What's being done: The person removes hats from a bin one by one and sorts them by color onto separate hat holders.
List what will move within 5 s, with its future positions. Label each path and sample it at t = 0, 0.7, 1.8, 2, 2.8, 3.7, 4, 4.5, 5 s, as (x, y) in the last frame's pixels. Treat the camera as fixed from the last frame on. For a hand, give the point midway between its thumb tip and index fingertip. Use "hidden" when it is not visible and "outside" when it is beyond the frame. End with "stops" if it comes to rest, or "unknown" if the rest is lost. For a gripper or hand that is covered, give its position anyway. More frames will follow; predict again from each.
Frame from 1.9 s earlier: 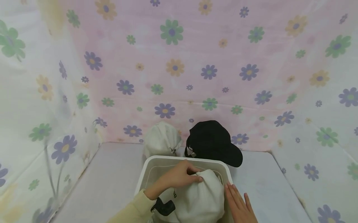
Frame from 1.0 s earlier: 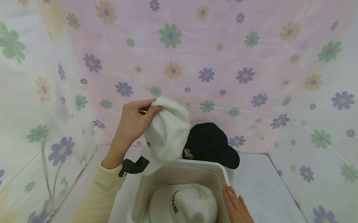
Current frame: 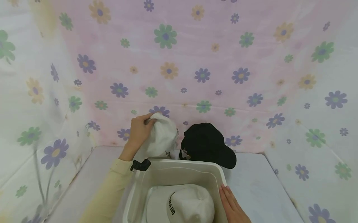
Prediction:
white baseball cap with black lettering: (159, 136) (160, 143) (154, 143) (154, 143) (153, 143) (153, 143) (153, 139) (154, 134) (155, 136)
left hand: (152, 117) (158, 126) (134, 136) (127, 143) (125, 154) (125, 152) (124, 150) (127, 145) (127, 146)

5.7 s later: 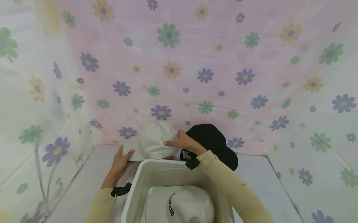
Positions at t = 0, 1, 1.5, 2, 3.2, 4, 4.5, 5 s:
white baseball cap with black lettering: (183, 205) (183, 205) (183, 205) (183, 205) (183, 205) (183, 205) (183, 205) (185, 217)
left hand: (128, 147) (132, 157) (125, 163) (108, 149) (183, 142) (203, 181) (203, 197) (205, 206)
right hand: (164, 139) (166, 143) (169, 142) (197, 169) (209, 206) (212, 210) stops

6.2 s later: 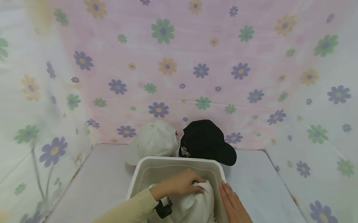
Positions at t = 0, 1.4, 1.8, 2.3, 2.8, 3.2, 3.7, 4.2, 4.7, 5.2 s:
white baseball cap with black lettering: (190, 207) (191, 206) (190, 204) (189, 198) (186, 192) (178, 172) (160, 132) (156, 135) (161, 140) (161, 140)
left hand: (203, 189) (199, 191) (198, 186) (198, 174) (191, 163) (178, 142) (154, 111) (153, 117) (161, 124) (160, 125)

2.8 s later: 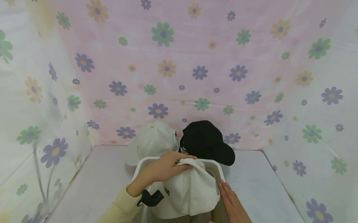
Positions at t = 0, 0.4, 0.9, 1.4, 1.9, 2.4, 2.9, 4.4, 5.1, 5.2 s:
white baseball cap with black lettering: (186, 190) (179, 170) (161, 132) (156, 136) (161, 140) (161, 141) (158, 140) (152, 141) stops
left hand: (191, 162) (178, 142) (155, 112) (153, 118) (161, 124) (160, 126) (157, 121) (117, 159) (123, 159) (123, 157)
right hand: (210, 201) (210, 200) (210, 200) (213, 200) (214, 201) (215, 200) (214, 199) (199, 202) (167, 136) (166, 137)

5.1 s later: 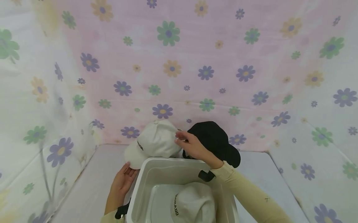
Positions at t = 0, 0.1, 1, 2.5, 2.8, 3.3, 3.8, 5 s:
white baseball cap with black lettering: (156, 141) (156, 141) (156, 141) (156, 134) (156, 136) (157, 140) (156, 139) (156, 143)
left hand: (127, 160) (127, 159) (129, 148) (128, 143) (128, 145) (128, 149) (132, 147) (133, 162)
right hand: (172, 137) (170, 138) (171, 137) (170, 127) (167, 130) (166, 135) (166, 134) (169, 143)

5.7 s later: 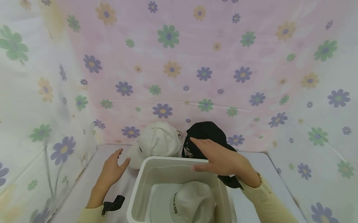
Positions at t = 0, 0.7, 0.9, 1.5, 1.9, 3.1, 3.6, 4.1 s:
white baseball cap with black lettering: (189, 203) (189, 203) (189, 203) (189, 203) (189, 203) (192, 210) stops
left hand: (122, 154) (166, 147) (178, 154) (201, 173) (200, 188) (204, 197) stops
right hand: (187, 152) (216, 189) (214, 196) (217, 203) (216, 202) (217, 200) (218, 198) (217, 196)

